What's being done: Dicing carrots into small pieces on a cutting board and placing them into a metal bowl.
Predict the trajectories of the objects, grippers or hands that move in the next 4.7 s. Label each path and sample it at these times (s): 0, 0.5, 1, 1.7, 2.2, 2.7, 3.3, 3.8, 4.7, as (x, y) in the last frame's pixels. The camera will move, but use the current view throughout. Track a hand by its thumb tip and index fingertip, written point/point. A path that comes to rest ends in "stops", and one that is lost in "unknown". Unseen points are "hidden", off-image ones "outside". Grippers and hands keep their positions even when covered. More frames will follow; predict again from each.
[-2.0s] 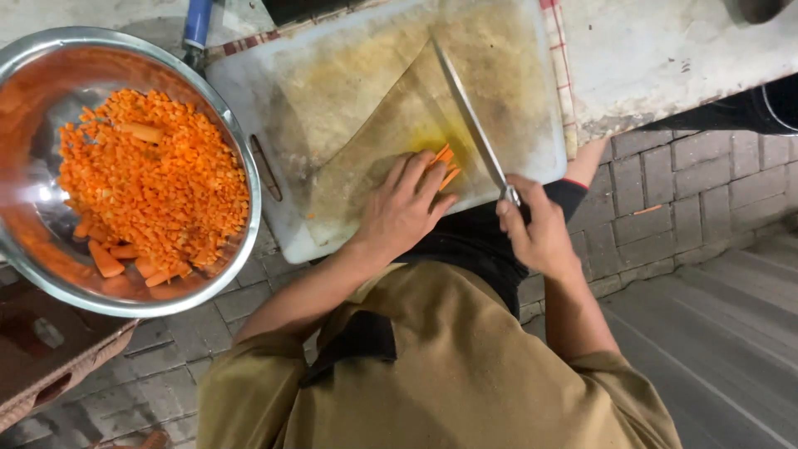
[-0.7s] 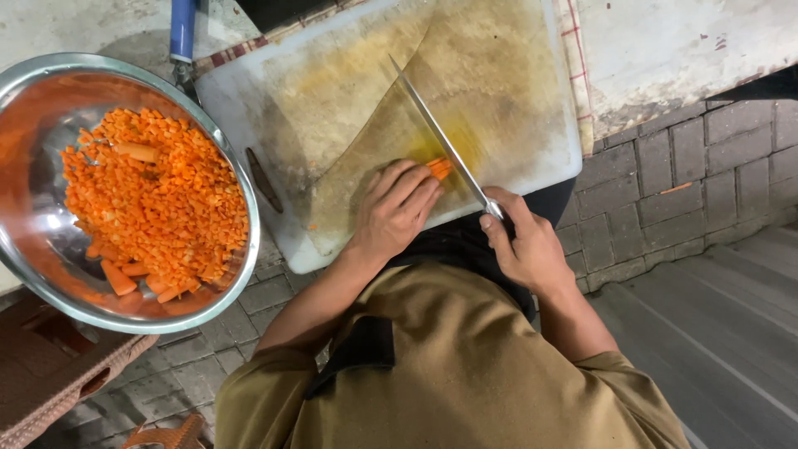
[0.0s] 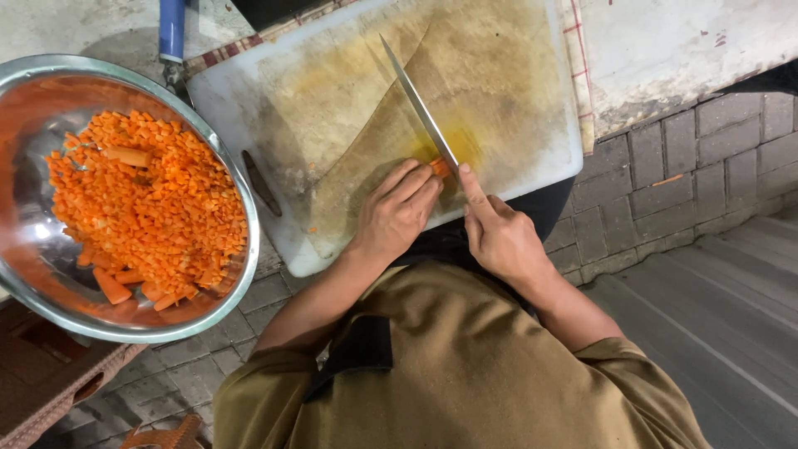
large kitchen knife: (433, 130) (430, 135) (424, 131) (415, 129) (414, 134) (415, 145) (432, 152) (483, 143) (488, 152)
bunch of thin carrot sticks: (433, 171) (431, 173) (432, 172) (437, 175) (441, 170) (440, 164) (424, 178) (444, 172) (458, 179)
left hand: (442, 172)/(438, 175) (445, 180)/(442, 180) (439, 181)/(441, 177) (437, 184)/(438, 179) (431, 183)/(433, 181) (422, 179)/(424, 177) (419, 178)/(419, 177) (449, 197)/(444, 176) (482, 171)/(473, 199)
right hand: (473, 208)/(461, 168) (466, 205)/(453, 163) (460, 209)/(448, 164) (453, 206)/(443, 156) (446, 213)/(439, 164) (455, 221)/(452, 164) (472, 208)/(456, 160) (517, 207)/(512, 154) (524, 228)/(516, 173)

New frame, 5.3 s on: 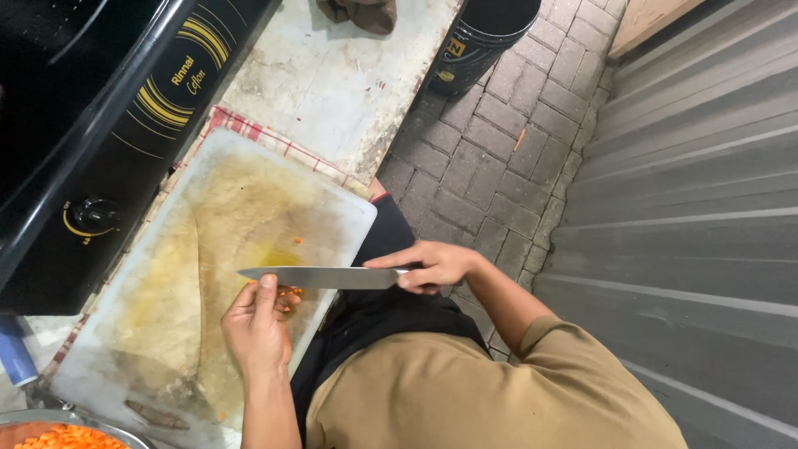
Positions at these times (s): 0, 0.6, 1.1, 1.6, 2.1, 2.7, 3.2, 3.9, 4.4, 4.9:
large kitchen knife: (337, 278) (341, 249) (258, 303) (261, 311) (243, 313) (293, 319) (434, 241) (319, 278) (279, 316) outside
bunch of thin carrot sticks: (288, 296) (281, 290) (265, 307) (269, 297) (271, 303) (266, 301) (275, 301) (276, 298) hidden hidden
left hand: (269, 276)/(281, 288) (277, 286)/(272, 293) (261, 327)/(250, 329) (260, 317)/(254, 316) (262, 321)/(260, 318) (308, 318)/(318, 295) (264, 303)/(252, 279) (297, 300)/(252, 275) (269, 264)/(213, 266) outside
right hand: (401, 283)/(368, 266) (397, 271)/(372, 254) (327, 321)/(292, 301) (323, 332)/(284, 314) (322, 327)/(279, 312) (352, 329)/(360, 313) (469, 264)/(454, 241) (359, 307)/(349, 292) (315, 332)/(313, 326) (277, 448)/(261, 439)

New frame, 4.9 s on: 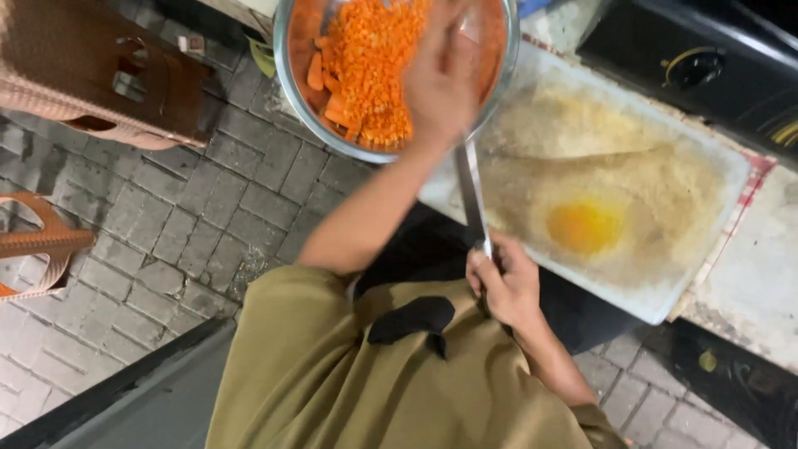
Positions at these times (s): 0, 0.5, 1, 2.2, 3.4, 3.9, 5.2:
large kitchen knife: (470, 187) (640, 214) (634, 219) (585, 234) (581, 241) (583, 240) (574, 235)
left hand: (472, 36)/outside (436, 19)/(430, 2) unknown
right hand: (481, 253)/(486, 236) (605, 274)/(621, 267) (600, 279)/(617, 263) (577, 295)/(592, 277) (577, 299)/(578, 306) (570, 290)/(575, 290) (569, 297)/(574, 303)

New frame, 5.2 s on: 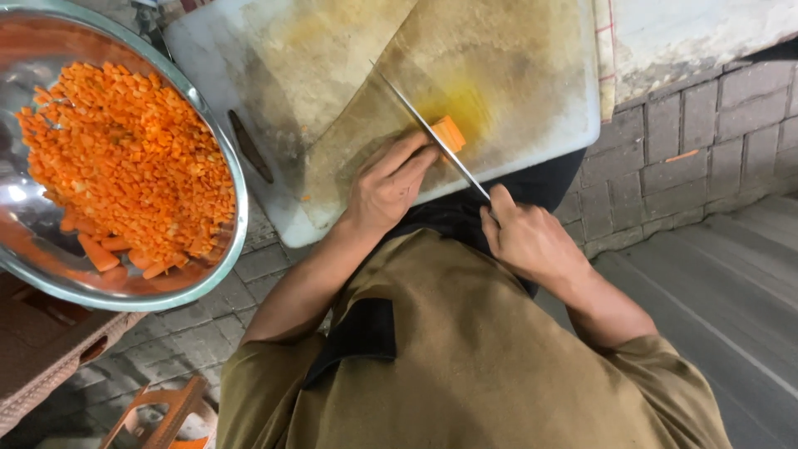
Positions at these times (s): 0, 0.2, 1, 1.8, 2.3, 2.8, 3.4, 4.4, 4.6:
large kitchen knife: (444, 148) (439, 142) (498, 144) (479, 153) (473, 157) (459, 157) (484, 142) (466, 139) (454, 151)
short carrot chunk: (446, 136) (446, 137) (457, 144) (462, 153) (459, 155) (414, 158) (415, 153) (449, 157) (451, 159)
half carrot chunk: hidden hidden hidden hidden hidden (453, 131) (480, 115) stops
left hand: (430, 151)/(441, 152) (432, 153)/(440, 156) (470, 164)/(445, 131) (468, 155)/(453, 134) (470, 156)/(456, 133) (425, 169)/(408, 124) (425, 167)/(411, 138) (438, 181)/(450, 160) (440, 180)/(452, 161)
right hand: (486, 217)/(496, 213) (479, 210)/(491, 209) (507, 215)/(515, 201) (502, 222)/(516, 220) (499, 225)/(513, 223) (488, 229)/(501, 224) (498, 215)/(510, 216) (486, 218)/(502, 215) (482, 221)/(499, 219)

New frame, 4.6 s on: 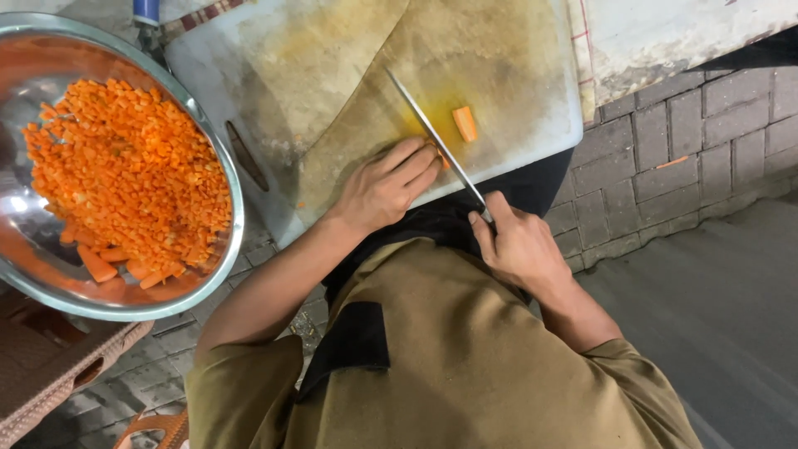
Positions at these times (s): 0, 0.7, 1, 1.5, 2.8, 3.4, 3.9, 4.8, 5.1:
large kitchen knife: (445, 152) (449, 157) (440, 144) (449, 156) (477, 162) (464, 187) (552, 205) (494, 162) (489, 149)
short carrot chunk: (440, 156) (444, 145) (441, 145) (443, 152) (463, 160) (469, 144) (472, 170) (458, 153) (452, 154)
left hand: (430, 175)/(442, 158) (433, 167)/(441, 157) (432, 172)/(441, 158) (433, 173)/(440, 159) (452, 174)/(460, 163) (454, 195)/(467, 162) (468, 178)/(488, 158) (461, 167)/(460, 142) (462, 183)/(457, 144)
right hand: (475, 218)/(491, 216) (478, 217)/(488, 214) (475, 208)/(490, 207) (482, 223)/(494, 222) (505, 216)/(520, 205) (501, 229)/(517, 219) (611, 258)/(616, 255) (516, 220)/(517, 197) (514, 212)/(513, 194)

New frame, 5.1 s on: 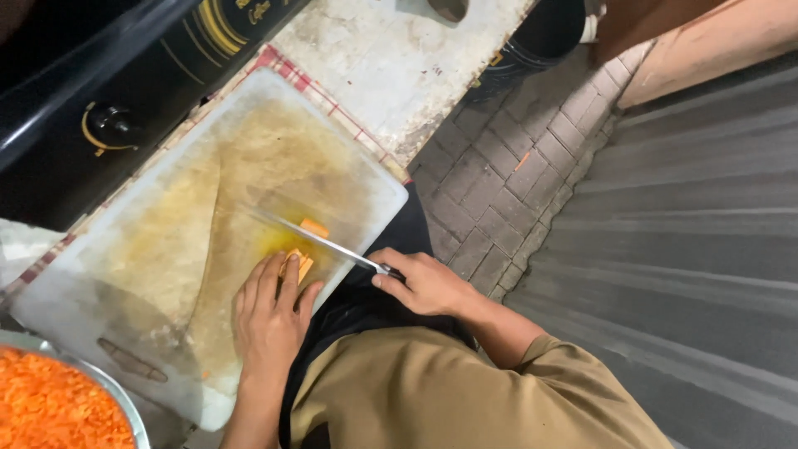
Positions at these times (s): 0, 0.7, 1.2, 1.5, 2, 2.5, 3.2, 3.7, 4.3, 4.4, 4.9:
large kitchen knife: (330, 244) (307, 240) (304, 248) (313, 247) (293, 252) (274, 243) (262, 240) (268, 241) (264, 245) (254, 243) (267, 248)
short carrot chunk: (298, 264) (292, 264) (293, 264) (294, 266) (283, 271) (278, 268) (265, 273) (269, 271) (279, 266) stops
half carrot chunk: (314, 229) (327, 204) stops
left hand: (320, 281)/(297, 256) (300, 279)/(273, 264) (297, 278)/(266, 259) (307, 276)/(275, 260) (295, 279)/(283, 275) (287, 274)/(277, 271) (273, 280)/(275, 280) (279, 276)/(278, 279) stops
right hand: (377, 278)/(371, 265) (360, 283)/(356, 266) (352, 290)/(346, 270) (353, 285)/(349, 265) (341, 288)/(335, 275) (330, 283)/(330, 268) (319, 282)/(330, 271) (322, 284)/(330, 274) (321, 292)/(330, 282) (312, 287)/(323, 280) (324, 298)/(335, 289)

